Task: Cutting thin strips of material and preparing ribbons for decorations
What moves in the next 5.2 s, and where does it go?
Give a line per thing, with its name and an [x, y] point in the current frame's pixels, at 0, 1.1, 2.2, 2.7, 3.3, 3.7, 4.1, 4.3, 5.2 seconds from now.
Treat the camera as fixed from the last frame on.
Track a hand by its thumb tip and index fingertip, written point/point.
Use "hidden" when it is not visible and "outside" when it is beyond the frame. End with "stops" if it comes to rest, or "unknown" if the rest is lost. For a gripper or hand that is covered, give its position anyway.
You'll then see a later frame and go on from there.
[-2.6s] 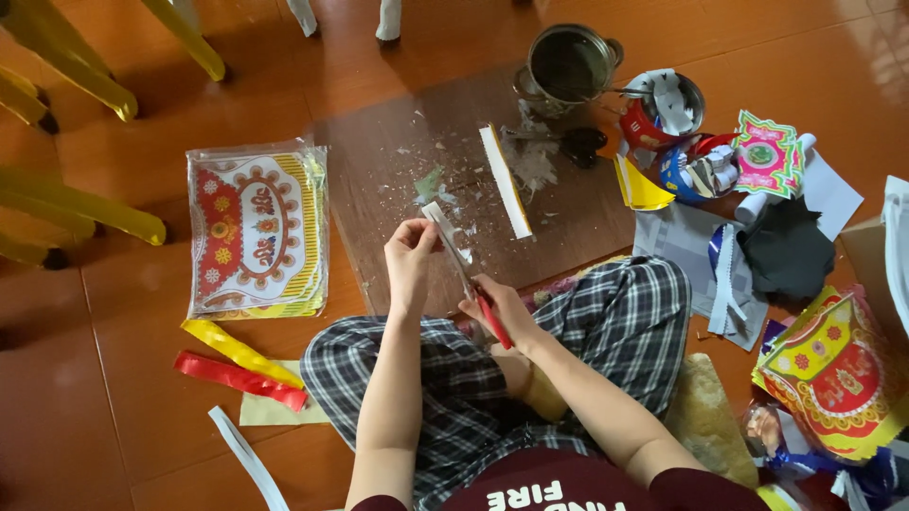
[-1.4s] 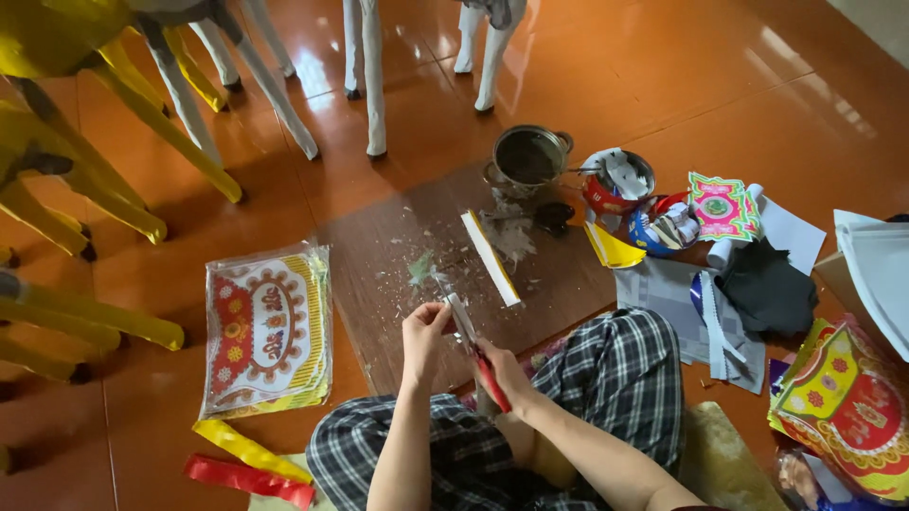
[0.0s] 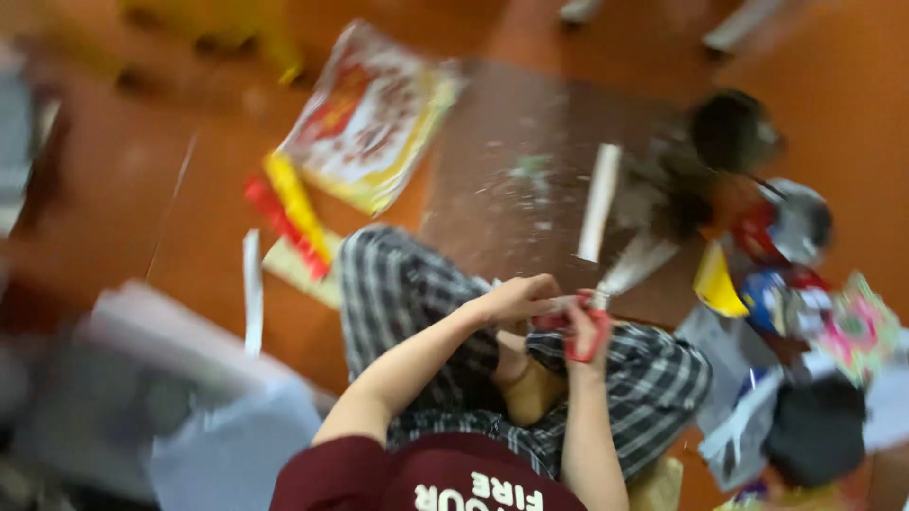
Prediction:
red-handled scissors: [599, 299] [589, 289] [560, 279] [605, 248] [523, 271] [534, 305] [515, 350] [515, 335] [495, 320]
white paper strip: [557, 304] [245, 270] [297, 270] stops
yellow strip with white backing: [598, 202] [598, 202] [598, 202] [606, 204] [496, 222] [472, 211] [465, 210] stops
left hand: [553, 311]/[554, 300] [245, 304]/[242, 301] [445, 201]/[452, 194] [515, 260]/[516, 255] [507, 218]/[501, 209] [483, 194]/[478, 188] [469, 194]/[458, 186] [462, 196]/[456, 187] [459, 187]/[469, 209]
right hand: [569, 303]/[579, 289] [579, 287]/[573, 284] [537, 291]/[558, 277] [598, 253]/[620, 243] [518, 282]/[529, 261] [517, 305]/[535, 286] [554, 355]/[498, 377] [547, 338]/[493, 343] [513, 324]/[474, 319]

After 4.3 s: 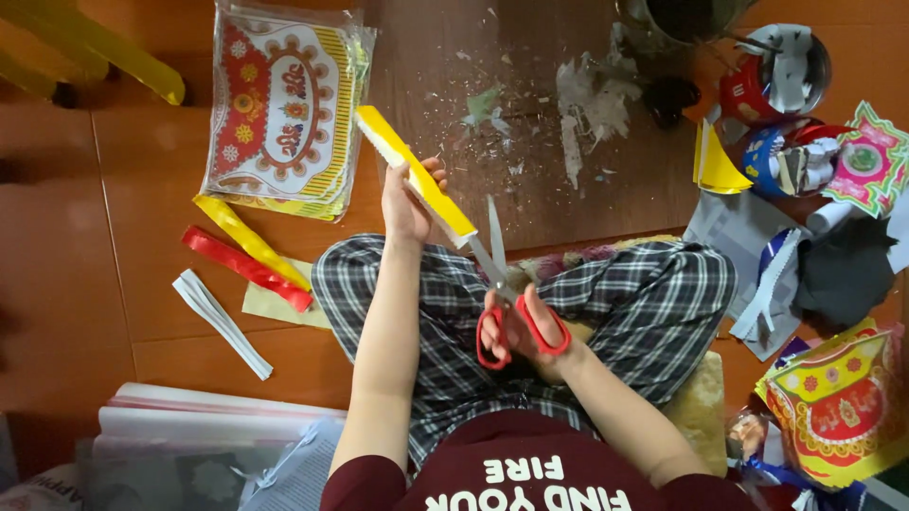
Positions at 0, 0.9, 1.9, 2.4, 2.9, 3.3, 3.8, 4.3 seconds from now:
red-handled scissors: [504, 291] [477, 285] [476, 270] [473, 265] [478, 258] [489, 257] [510, 233] [509, 235]
yellow strip with white backing: [416, 175] [406, 175] [423, 176] [437, 185] [445, 221] [460, 227] [488, 244] [490, 246]
left hand: [402, 162]/[396, 153] [391, 156]/[411, 175] [407, 158]/[428, 175] [425, 171]/[441, 168] [421, 167]/[439, 186] [452, 174]/[463, 191] [491, 193]/[491, 216] [491, 195]/[496, 214]
right hand: [538, 284]/[485, 307] [497, 284]/[457, 290] [486, 275]/[461, 288] [477, 257]/[475, 306] [482, 267]/[458, 276] [490, 255]/[474, 274] [497, 247]/[485, 265] [500, 244]/[495, 266]

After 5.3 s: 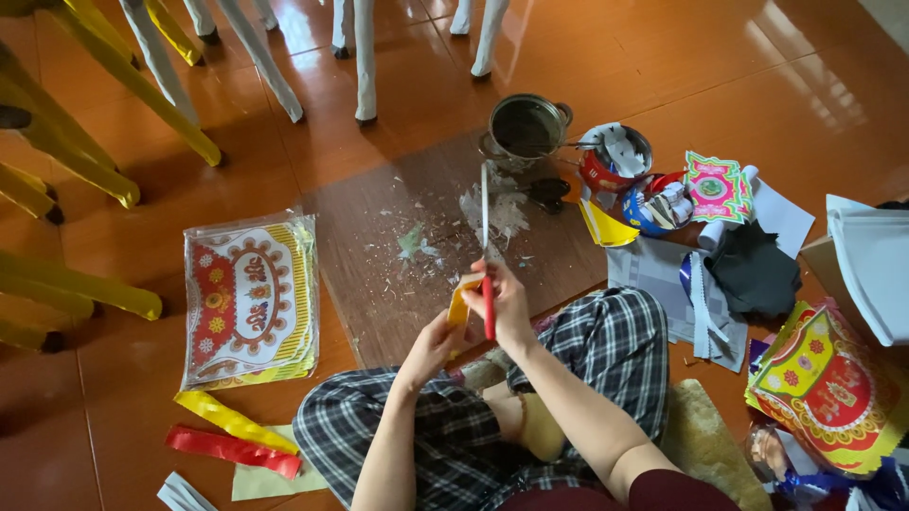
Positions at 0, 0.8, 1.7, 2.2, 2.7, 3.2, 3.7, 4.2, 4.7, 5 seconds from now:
red-handled scissors: [486, 263] [449, 309] [463, 345] [444, 362] [440, 363] [432, 361] [437, 366] [439, 370] stops
yellow strip with white backing: [462, 304] [418, 316] [359, 301] [367, 304] [373, 307] [379, 310] [380, 318] [383, 333] [389, 334] [392, 342]
left hand: [462, 335]/[468, 326] [409, 304]/[418, 296] [349, 300]/[359, 288] [359, 302]/[372, 288] [361, 302]/[378, 290] [362, 296]/[375, 290] [357, 298]/[370, 288] [339, 301]/[354, 288] [344, 299]/[368, 292] [344, 301]/[362, 312]
right hand: [457, 293]/[468, 268] [432, 340]/[439, 310] [459, 371]/[457, 349] [441, 389]/[439, 371] [429, 385]/[435, 371] [428, 383]/[430, 375] [431, 387]/[434, 377] [427, 386]/[433, 378] [425, 388]/[425, 379] [426, 391]/[429, 385]

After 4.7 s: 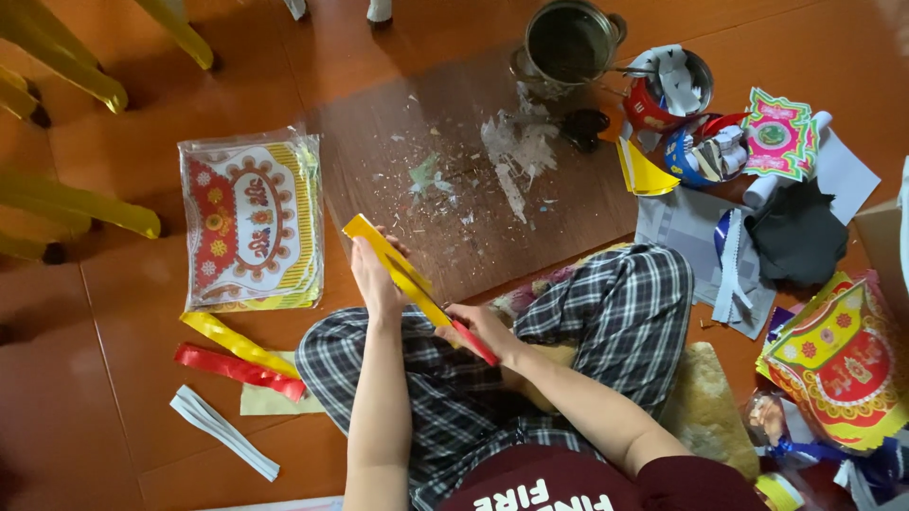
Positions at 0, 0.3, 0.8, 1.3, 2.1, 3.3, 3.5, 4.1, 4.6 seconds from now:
red-handled scissors: [446, 315] [445, 320] [446, 315] [437, 312] [441, 283] [460, 276] [470, 312] [452, 311] [445, 307]
yellow strip with white backing: [402, 277] [404, 284] [406, 278] [415, 289] [433, 281] [400, 217] [384, 232] [406, 233] [406, 237]
left hand: [355, 235]/[380, 229] [355, 236]/[374, 248] [367, 240]/[385, 254] [373, 245]/[394, 256] [412, 241]/[421, 247] [395, 234]/[405, 236] [373, 216]/[383, 218] [384, 225]/[396, 224] [384, 226]/[403, 227]
right hand: [436, 336]/[437, 325] [437, 339]/[440, 332] [439, 332]/[441, 322] [422, 327]/[437, 320] [430, 303]/[435, 290] [456, 304]/[452, 282] [466, 341]/[462, 323] [436, 313]/[447, 320] [438, 300]/[444, 318]

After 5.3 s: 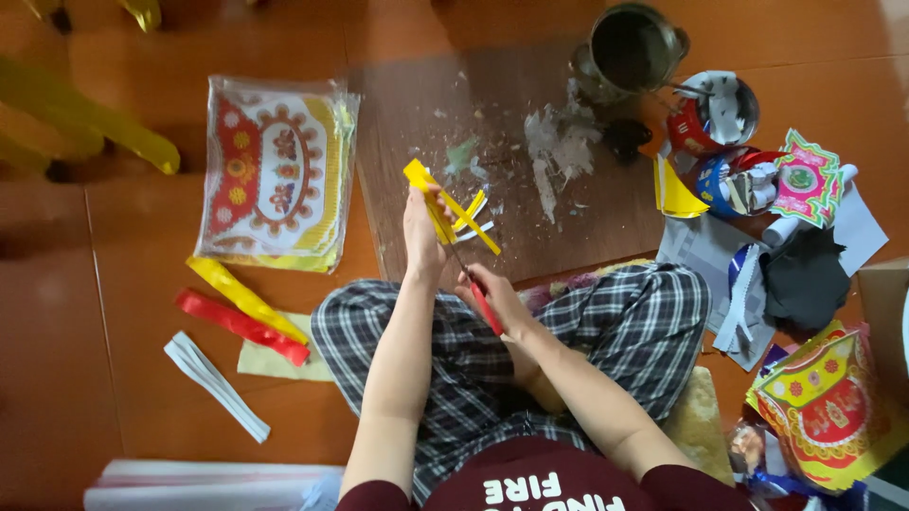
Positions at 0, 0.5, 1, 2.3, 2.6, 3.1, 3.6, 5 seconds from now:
yellow strip with white backing: [438, 202] [431, 201] [441, 217] [436, 216] [437, 221] [437, 222] [450, 214] [460, 221]
left hand: [408, 186]/[437, 191] [406, 176]/[417, 186] [414, 181]/[427, 190] [409, 190]/[425, 193] [410, 190]/[424, 194] [417, 191]/[421, 191] [431, 192]/[427, 195] [445, 195]/[442, 199]
right hand: [449, 297]/[456, 284] [465, 301]/[469, 289] [458, 297]/[464, 295] [459, 300]/[465, 294] [454, 303]/[463, 293] [462, 305]/[464, 294] [469, 300]/[473, 287] [467, 290]/[469, 278]

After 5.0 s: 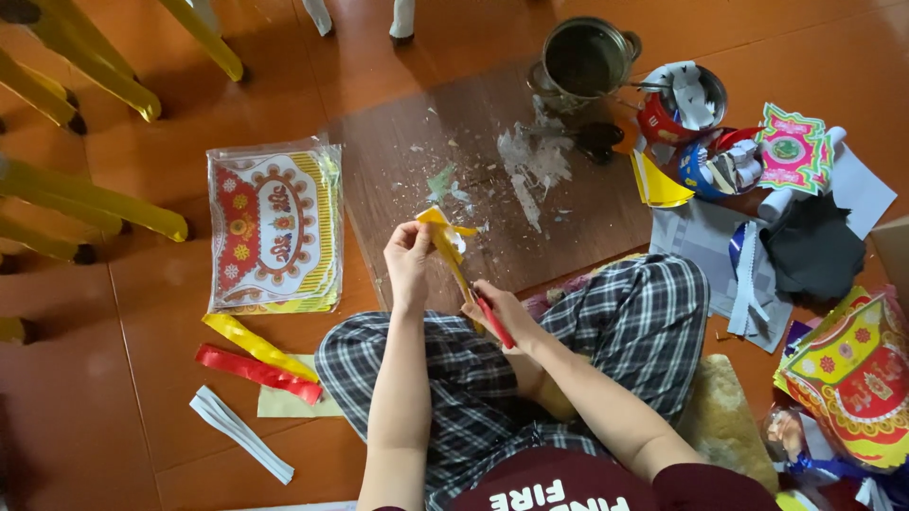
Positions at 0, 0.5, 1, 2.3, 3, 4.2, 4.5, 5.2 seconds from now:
red-handled scissors: [473, 291] [473, 291] [473, 288] [467, 297] [464, 295] [471, 289] [471, 289] [526, 250]
yellow strip with white backing: [446, 244] [452, 244] [449, 243] [428, 240] [434, 242] [451, 240] [452, 243] [482, 294]
left hand: [427, 222]/[427, 226] [437, 223]/[436, 230] [428, 223]/[427, 224] [399, 220]/[400, 223] [410, 223]/[411, 225] [430, 227]/[435, 229] [427, 228]/[434, 232] [477, 283]/[474, 274]
right hand: [463, 311]/[464, 299] [460, 311]/[465, 305] [458, 310]/[466, 298] [456, 318]/[460, 302] [454, 313]/[459, 304] [471, 281]/[474, 304] [466, 284]/[468, 309] [507, 279]/[502, 259]

